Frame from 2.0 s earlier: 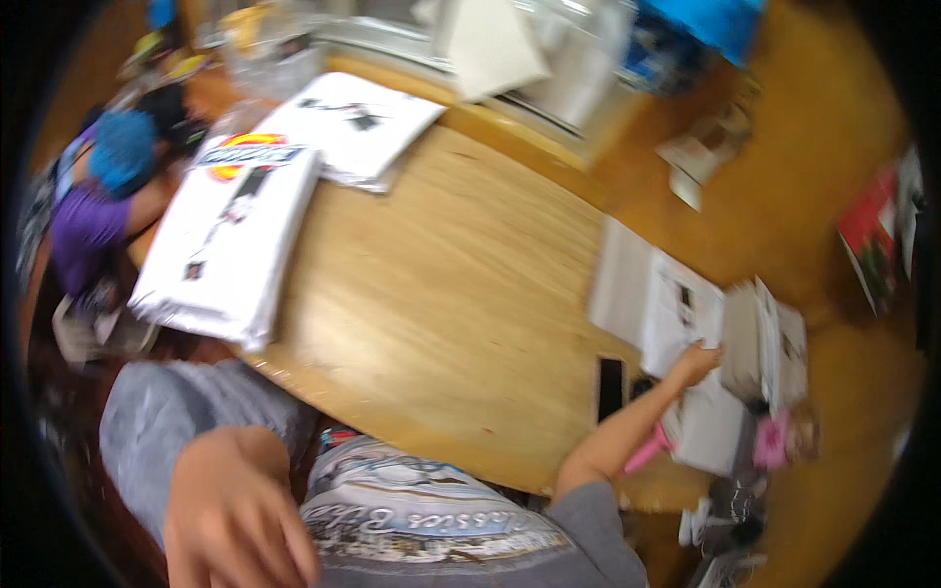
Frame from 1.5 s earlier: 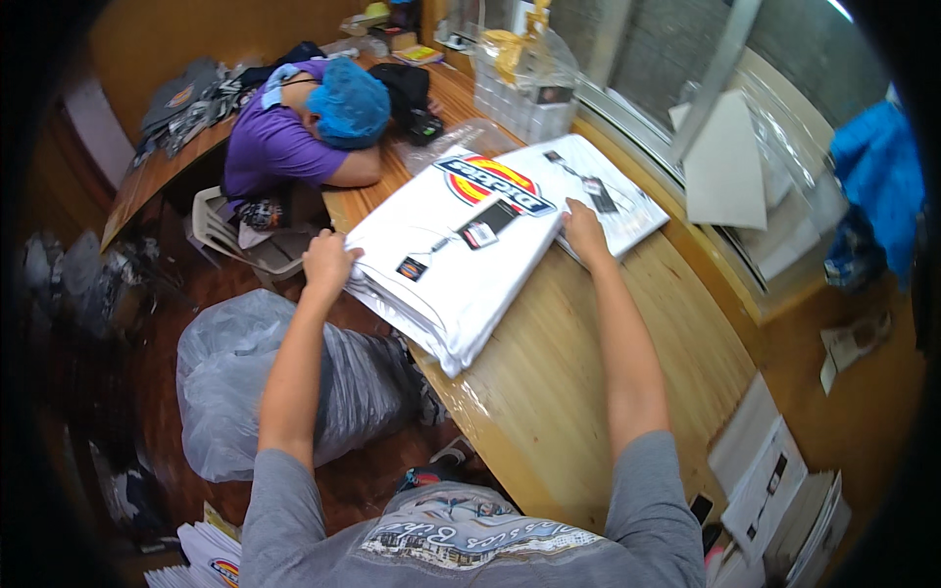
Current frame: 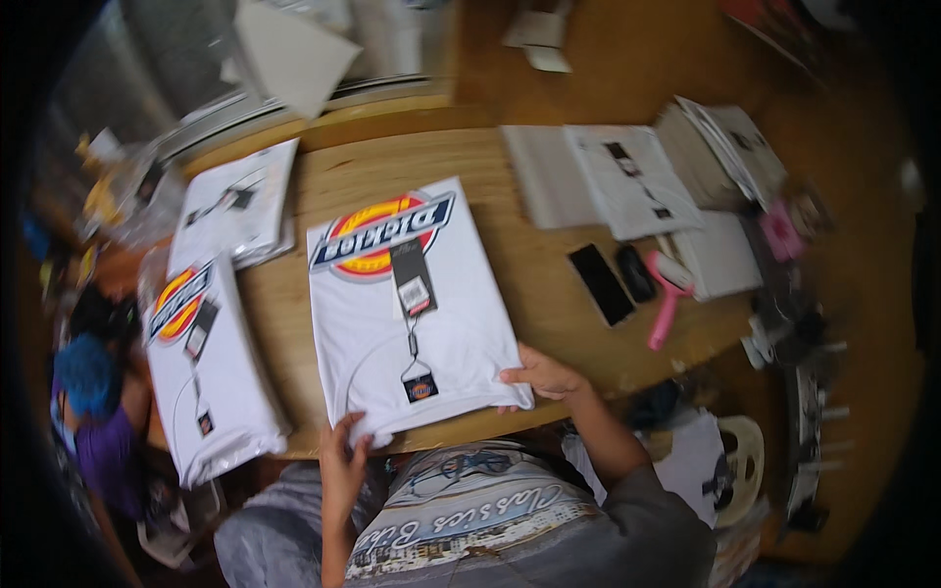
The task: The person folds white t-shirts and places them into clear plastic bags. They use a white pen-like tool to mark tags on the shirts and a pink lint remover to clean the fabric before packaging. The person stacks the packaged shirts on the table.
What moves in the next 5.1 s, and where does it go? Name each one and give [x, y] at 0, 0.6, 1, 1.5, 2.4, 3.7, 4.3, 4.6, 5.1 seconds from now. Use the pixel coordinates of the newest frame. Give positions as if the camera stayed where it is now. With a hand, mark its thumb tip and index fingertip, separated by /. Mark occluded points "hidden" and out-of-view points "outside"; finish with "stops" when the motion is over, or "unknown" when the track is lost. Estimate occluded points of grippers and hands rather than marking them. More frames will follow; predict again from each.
folded white Dickies t-shirt: [412, 306] [427, 332] stops
black hang tag with cord: [413, 279] [427, 299] [435, 299] [439, 296] [444, 297] [411, 334] [391, 300] [385, 310] [385, 310]
translucent white paper sheet: [720, 254] [713, 256] [711, 257] [710, 257] [710, 255] [458, 180] [396, 240] stops
left hand: [365, 441]/[356, 420] [413, 333]/[393, 305] [436, 326]/[410, 281] [437, 325]/[412, 300] [437, 325]/[409, 301] [414, 334]/[409, 314] [406, 301]/[390, 279] [365, 312]/[356, 286] [373, 315]/[362, 289]
right hand: [495, 378]/[480, 347] [678, 274]/[684, 275] [675, 275]/[680, 277] [681, 270]/[681, 271] [679, 275]/[682, 276] [442, 262]/[426, 251] [450, 312]/[436, 306] [469, 306]/[446, 297] [500, 299]/[496, 274]

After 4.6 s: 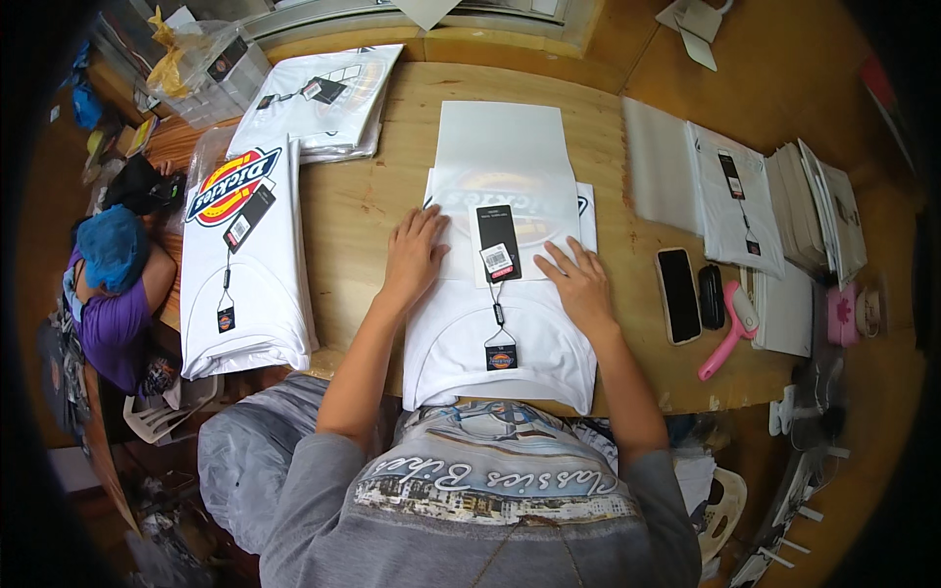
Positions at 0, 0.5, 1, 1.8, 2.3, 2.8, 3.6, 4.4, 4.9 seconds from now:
black smartphone in beige case: [678, 294] [678, 294] [678, 285] [516, 230] stops
left hand: [445, 246]/[444, 214] [453, 252]/[450, 219] [453, 255]/[450, 218] [491, 310]/[487, 312] [505, 315]/[496, 313] [502, 317]/[497, 318] [506, 316]/[500, 316] [503, 310]/[497, 316] [508, 316]/[504, 327]
right hand: [561, 275]/[540, 257] [596, 278]/[601, 249] [664, 309]/[697, 272] [521, 316]/[516, 293] [509, 327]/[509, 298] [516, 308]/[512, 301] [515, 306]/[511, 301] [513, 304]/[510, 303] [509, 319]/[510, 298]

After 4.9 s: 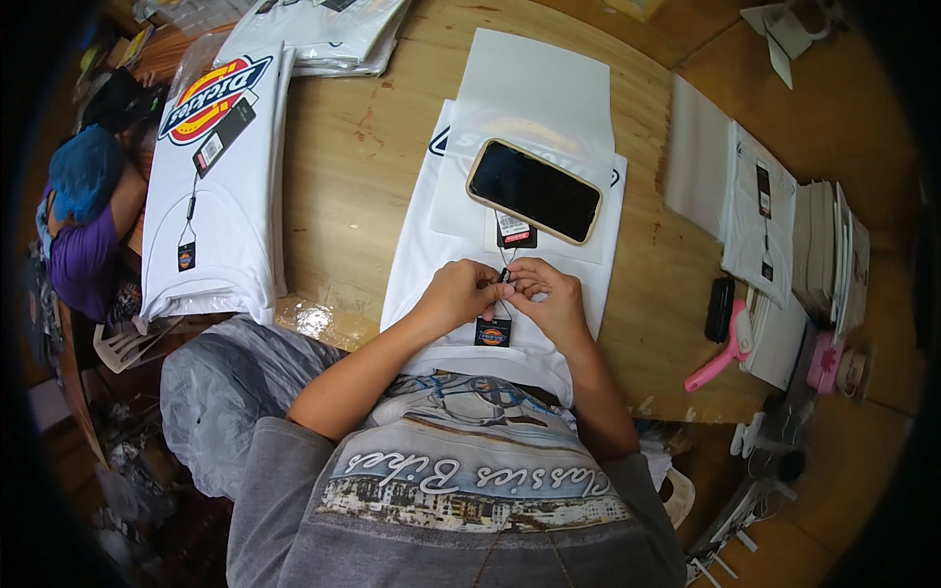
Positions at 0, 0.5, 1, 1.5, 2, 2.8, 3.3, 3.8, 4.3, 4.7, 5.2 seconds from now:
white pen-like thread snips: hidden hidden hidden hidden hidden [754, 301] [570, 245] [543, 243] stops
right hand: [507, 290]/[513, 267] [515, 274]/[512, 270] [514, 275]/[513, 270] [515, 275]/[513, 270] [516, 277]/[516, 264] [762, 320]/[773, 313] [551, 252]/[551, 238] [521, 258]/[524, 244] [517, 260]/[520, 248] [524, 257]/[525, 247] [525, 258]/[526, 248]

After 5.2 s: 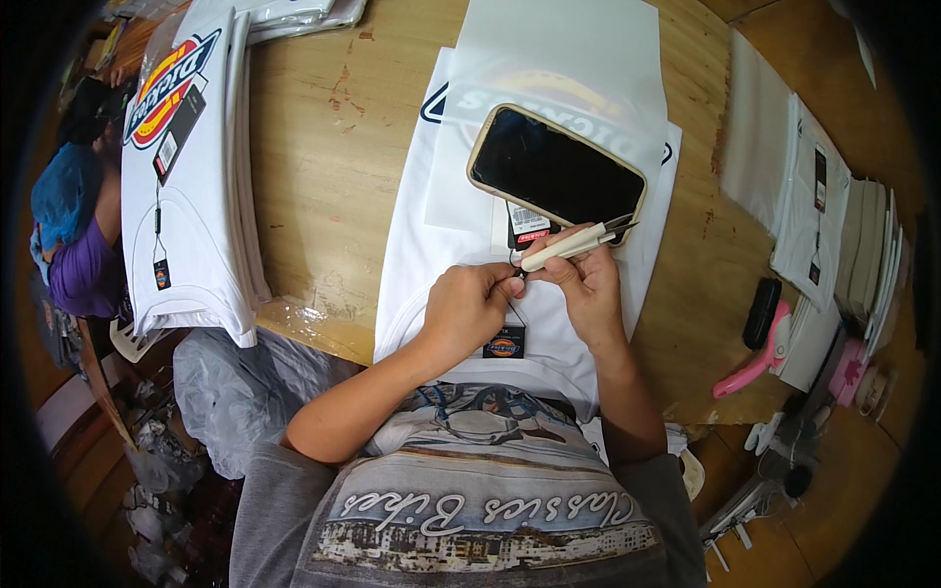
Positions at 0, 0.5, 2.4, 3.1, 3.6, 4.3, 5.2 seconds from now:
white pen-like thread snips: [575, 243] [573, 242] [561, 346] [540, 353] [573, 348] [555, 354] [531, 355]
left hand: [516, 280]/[513, 289] [516, 281]/[515, 290] [535, 264]/[513, 294] [530, 261]/[515, 296] [531, 269]/[521, 297] [536, 277]/[511, 297] [524, 266]/[514, 288]
right hand: [548, 255]/[550, 240] [547, 253]/[549, 237] [532, 325]/[547, 308] [522, 330]/[532, 314] [541, 327]/[554, 311] [528, 338]/[536, 312] [516, 332]/[527, 305]

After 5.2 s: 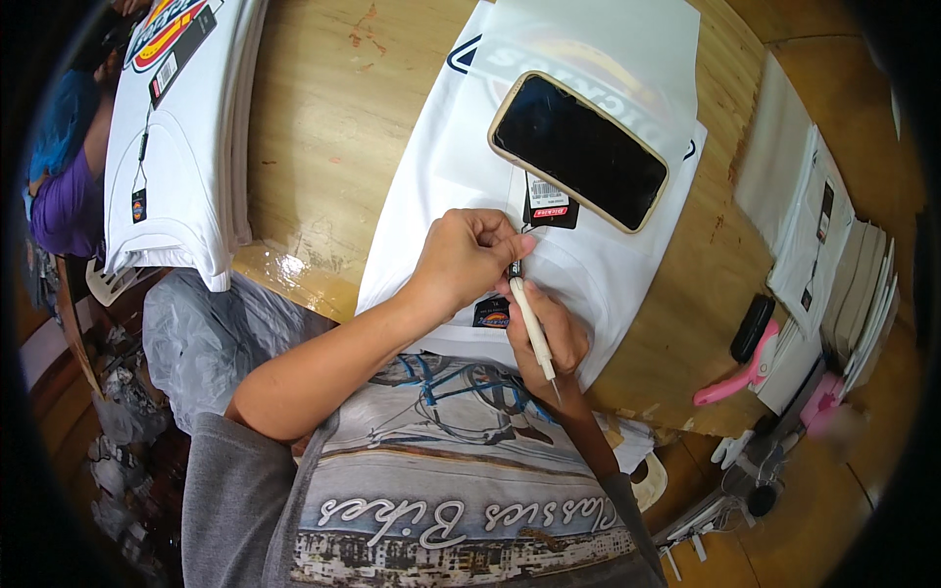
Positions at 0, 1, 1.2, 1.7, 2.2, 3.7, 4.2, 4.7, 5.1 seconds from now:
translucent white paper sheet: [584, 76] [584, 76] [584, 76] [584, 76] [584, 76] [571, 126] [577, 121] [591, 112] [591, 112]
black smartphone in beige case: [578, 150] [590, 154] [572, 141] [724, 259] [580, 163] [582, 211] stops
white pen-like thread snips: [534, 332] [732, 302] stops
left hand: [531, 238]/[518, 260] [513, 226]/[487, 213] [493, 232]/[528, 219] [502, 217]/[527, 206] [497, 104]/[532, 68] [435, 145]/[452, 114] [416, 173]/[407, 172] [373, 174]/[358, 131] [380, 315]/[361, 249]
right hand: [514, 307]/[531, 279] [630, 225]/[671, 171] [574, 197]/[589, 114] [688, 273]/[737, 255] [582, 215]/[592, 155] [654, 232]/[629, 206] [631, 257]/[644, 241] [629, 288]/[662, 257] [565, 357]/[612, 327]

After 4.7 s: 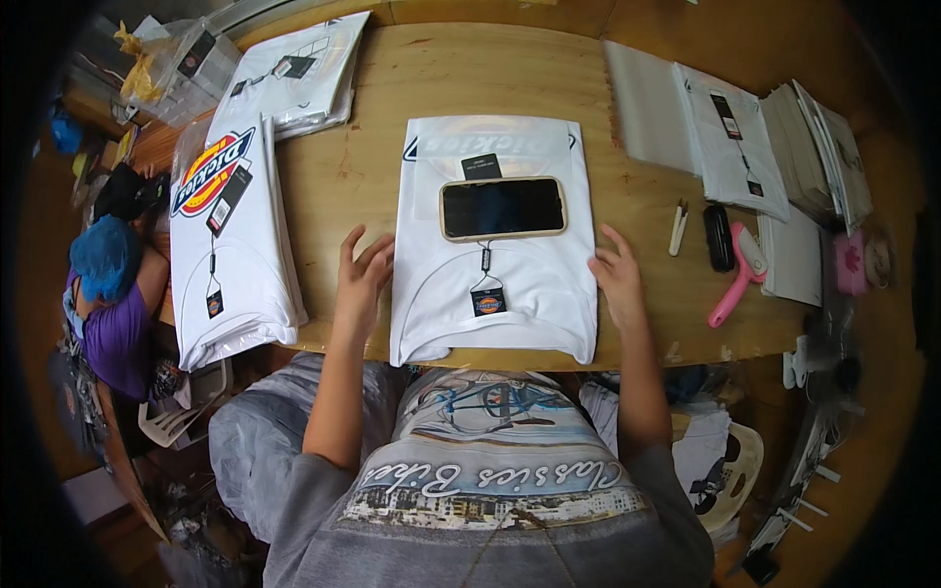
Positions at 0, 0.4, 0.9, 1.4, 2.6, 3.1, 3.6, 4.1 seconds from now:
clear plastic bag: hidden hidden hidden [645, 109] [729, 103] [498, 209] [342, 198] [364, 205]
clear plastic bag: hidden hidden hidden hidden [729, 103] [503, 208] [604, 85] [686, 114]
left hand: [380, 250]/[363, 230] [416, 355]/[388, 311] [464, 354]/[480, 327] [466, 351]/[468, 324] [533, 258]/[540, 235] outside/[605, 11] [368, 185]/[326, 140] [386, 191]/[361, 172]
right hand: [588, 261]/[602, 229] [568, 336]/[592, 296] [542, 361]/[540, 329] [635, 153]/[644, 153] [772, 74]/[772, 72] [642, 3]/outside [701, 77]/[695, 77] [769, 136]/[794, 155]

